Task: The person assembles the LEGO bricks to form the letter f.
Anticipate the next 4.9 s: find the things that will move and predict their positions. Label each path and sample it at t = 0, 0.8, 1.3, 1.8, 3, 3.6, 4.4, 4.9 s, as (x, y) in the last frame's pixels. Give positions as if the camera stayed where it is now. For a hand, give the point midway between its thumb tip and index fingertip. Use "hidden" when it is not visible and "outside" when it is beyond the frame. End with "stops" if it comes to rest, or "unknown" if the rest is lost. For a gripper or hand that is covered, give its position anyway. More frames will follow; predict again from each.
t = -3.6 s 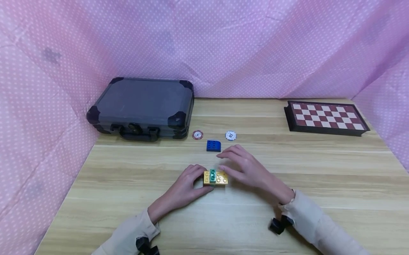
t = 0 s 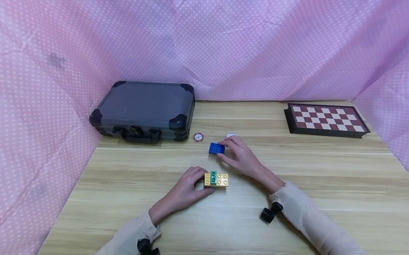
blue curved LEGO brick: (217, 149) (218, 157) (219, 168) (219, 174) stops
right hand: (217, 151) (220, 159) (221, 171) (220, 177) (219, 179) (220, 179) (221, 177) (224, 182)

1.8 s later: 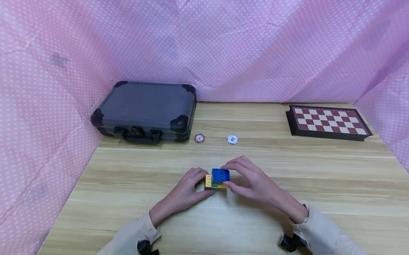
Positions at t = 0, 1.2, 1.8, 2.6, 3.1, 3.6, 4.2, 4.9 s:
blue curved LEGO brick: (220, 176) (221, 176) (220, 176) (221, 177) (220, 176) (221, 174) (221, 164) (219, 153)
yellow and green LEGO assembly: (214, 184) (214, 184) (213, 184) (214, 184) (213, 184) (215, 183) (215, 177) (215, 166)
left hand: (212, 188) (213, 187) (212, 187) (212, 187) (212, 187) (207, 182) (207, 175) (206, 164)
right hand: (222, 179) (221, 180) (221, 180) (222, 178) (225, 184) (225, 183) (224, 177) (222, 167)

